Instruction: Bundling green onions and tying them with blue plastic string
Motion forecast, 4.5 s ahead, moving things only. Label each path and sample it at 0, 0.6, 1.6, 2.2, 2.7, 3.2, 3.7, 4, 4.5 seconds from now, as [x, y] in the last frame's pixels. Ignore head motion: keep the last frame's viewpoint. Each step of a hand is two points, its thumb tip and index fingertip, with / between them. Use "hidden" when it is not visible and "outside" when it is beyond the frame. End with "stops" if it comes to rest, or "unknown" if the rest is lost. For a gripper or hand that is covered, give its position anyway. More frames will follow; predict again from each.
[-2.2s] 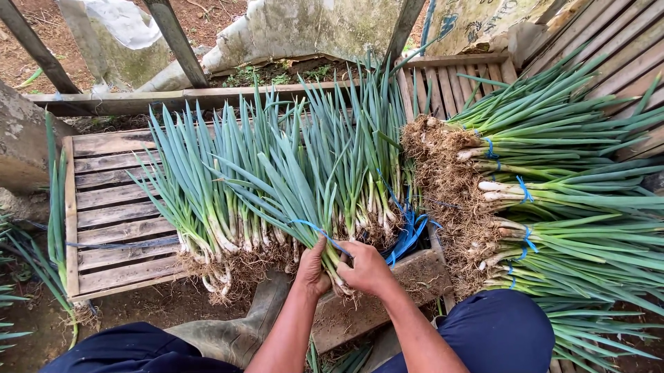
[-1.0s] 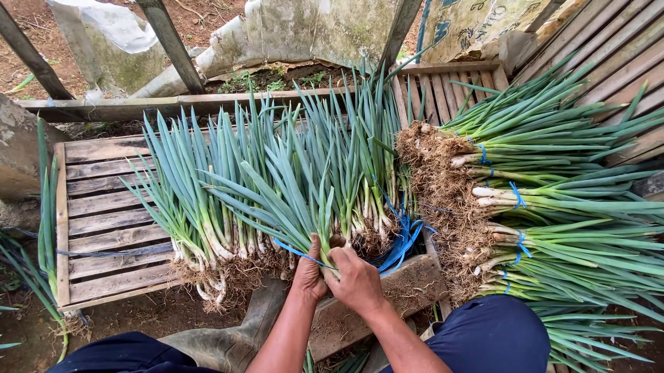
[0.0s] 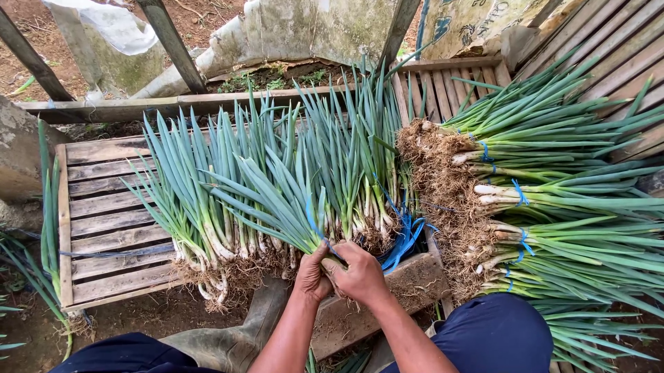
bunch of green onions: [296, 223] [315, 216] [337, 224] [276, 212] [233, 215] [246, 219] [258, 217] [254, 215] [242, 217]
blue plastic string: [320, 234] [383, 217] [394, 200] [385, 195] [361, 219] [359, 207] [282, 254] [294, 255] [331, 205]
left hand: [328, 244]/[329, 242] [344, 254]/[339, 248] [355, 275]/[353, 267] [318, 235]/[315, 235] [275, 227]/[272, 233] [288, 235]/[288, 225] [276, 241]/[297, 230] [277, 237]/[294, 232] [278, 221]/[286, 232]
right hand: [326, 261]/[327, 251] [349, 235]/[346, 234] [368, 224]/[370, 220] [386, 225]/[377, 229] [353, 239]/[356, 239] [339, 236]/[346, 227] [314, 276]/[311, 263] [316, 269]/[318, 269] [326, 254]/[332, 232]

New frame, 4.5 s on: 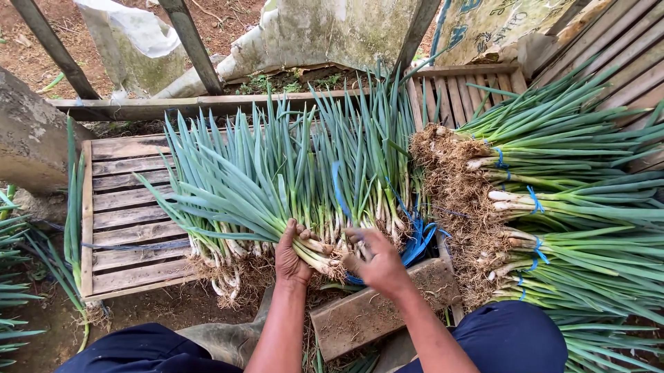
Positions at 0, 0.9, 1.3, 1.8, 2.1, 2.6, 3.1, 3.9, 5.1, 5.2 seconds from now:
bunch of green onions: [255, 214] [263, 215] [267, 217] [311, 207] [333, 215] [335, 218] [330, 220] [341, 228] [354, 228] [354, 228]
blue plastic string: [343, 205] [319, 237] [393, 236] [370, 216] [374, 244] [365, 253] [362, 251] [348, 269] stops
left hand: [291, 220]/[298, 231] [292, 222]/[291, 223] [310, 228]/[309, 228] [342, 239]/[338, 247] [367, 250]/[356, 239] [362, 254]/[362, 252] [356, 248]/[357, 251] [355, 260]/[339, 283] [350, 276]/[350, 267] [353, 278]/[354, 269]
right hand: [338, 253]/[344, 232] [325, 272]/[326, 253] [410, 236]/[377, 221] [374, 226]/[365, 239] [393, 253]/[392, 255] [372, 260]/[376, 267] [368, 254]/[379, 256] [354, 271]/[360, 274] stops

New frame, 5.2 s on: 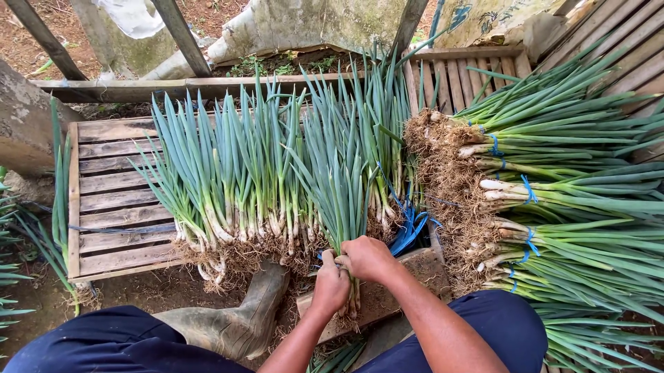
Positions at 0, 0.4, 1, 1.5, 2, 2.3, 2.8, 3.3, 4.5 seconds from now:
left hand: [339, 268]/[341, 260] [339, 257]/[344, 261] [331, 260]/[332, 258] [337, 253]/[335, 258] [343, 258]/[347, 256] [335, 256]/[335, 246] [329, 266]/[337, 258] [333, 268]/[339, 275] [344, 260]/[339, 268]
right hand: [337, 260]/[350, 264] [330, 259]/[338, 265] [346, 248]/[349, 255] [340, 242]/[334, 257] [344, 246]/[338, 256] [339, 264]/[344, 270] [357, 268]/[361, 271] [358, 256]/[359, 260] [341, 288]/[353, 273]

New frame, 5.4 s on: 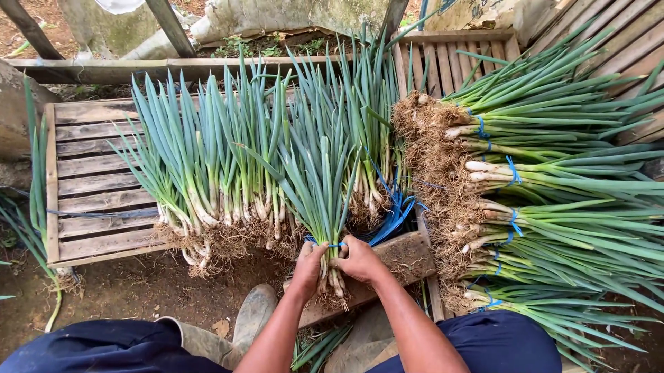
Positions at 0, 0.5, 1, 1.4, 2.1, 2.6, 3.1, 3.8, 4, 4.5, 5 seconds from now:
bunch of green onions: [325, 212] [324, 211] [323, 205] [315, 199] [324, 198] [321, 197] [322, 208] [319, 208] stops
blue plastic string: [332, 245] [328, 245] [327, 242] [319, 233] [326, 231] [324, 229] [325, 242] [322, 243] stops
left hand: [326, 241]/[322, 246] [331, 242]/[326, 249] [324, 245]/[322, 254] [324, 232]/[318, 238] [324, 234]/[321, 240] [325, 229]/[320, 238] [314, 246]/[317, 249] [305, 253]/[309, 254] [302, 250]/[307, 254] [309, 251]/[314, 254] [309, 243]/[309, 257]
right hand: [333, 261]/[342, 257] [335, 260]/[345, 254] [326, 250]/[340, 246] [321, 273]/[336, 258] [331, 240]/[325, 253] [339, 232]/[332, 244] [347, 244]/[345, 253] [341, 237]/[342, 252] [337, 241]/[344, 254] [333, 242]/[337, 255] [333, 244]/[339, 255]

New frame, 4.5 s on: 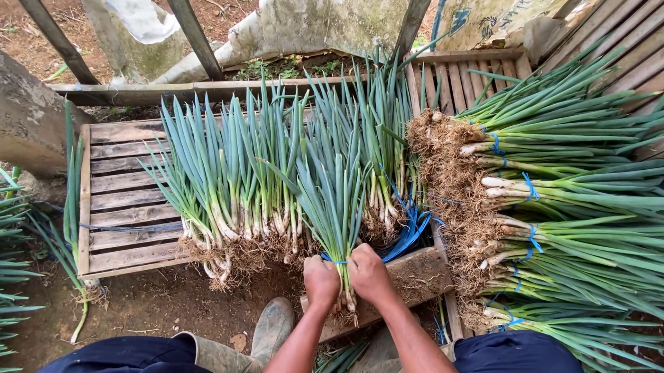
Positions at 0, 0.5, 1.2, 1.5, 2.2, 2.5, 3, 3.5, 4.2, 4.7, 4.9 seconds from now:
left hand: [326, 265]/[331, 269] [326, 258]/[326, 271] [341, 268]/[343, 262] [340, 269]/[347, 261] [341, 263]/[344, 260] [337, 261]/[338, 262] [340, 263]/[341, 264] [343, 265]/[342, 263] [339, 263]/[339, 263] [329, 263]/[329, 265] [329, 262]/[329, 263]
right hand: [349, 257]/[353, 270] [349, 259]/[355, 269] [350, 261]/[353, 271] [342, 269]/[342, 269] [351, 255]/[350, 258] [350, 260]/[350, 263] [344, 267]/[347, 267] [345, 264]/[335, 253] [349, 260]/[353, 261] [353, 255]/[357, 263] [356, 256]/[359, 262]

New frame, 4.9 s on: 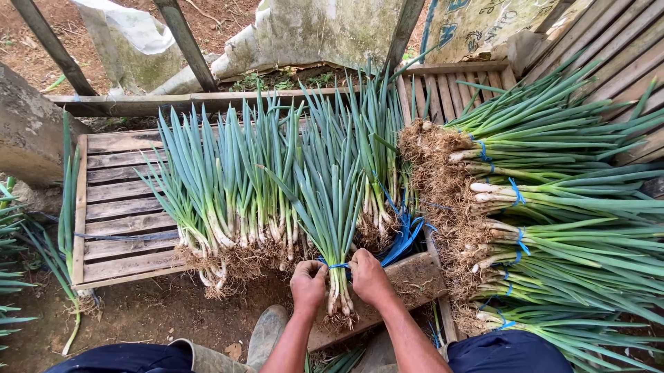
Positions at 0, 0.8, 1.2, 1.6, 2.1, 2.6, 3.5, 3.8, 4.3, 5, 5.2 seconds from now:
left hand: [325, 268]/[325, 269] [326, 268]/[326, 268] [334, 265]/[334, 262] [336, 270]/[340, 269] [329, 269]/[332, 271] [333, 269]/[333, 272] [334, 267]/[332, 268] [331, 268]/[331, 271] [335, 270]/[338, 266] [324, 271]/[326, 272] [323, 271]/[326, 273]
right hand: [351, 261]/[354, 268] [351, 267]/[350, 272] [335, 272]/[337, 275] [341, 261]/[344, 266] [337, 268]/[333, 266] [337, 270]/[338, 270] [342, 268]/[339, 268] [339, 268]/[336, 268] [338, 267]/[336, 266] [347, 270]/[346, 271] [346, 269]/[345, 269]

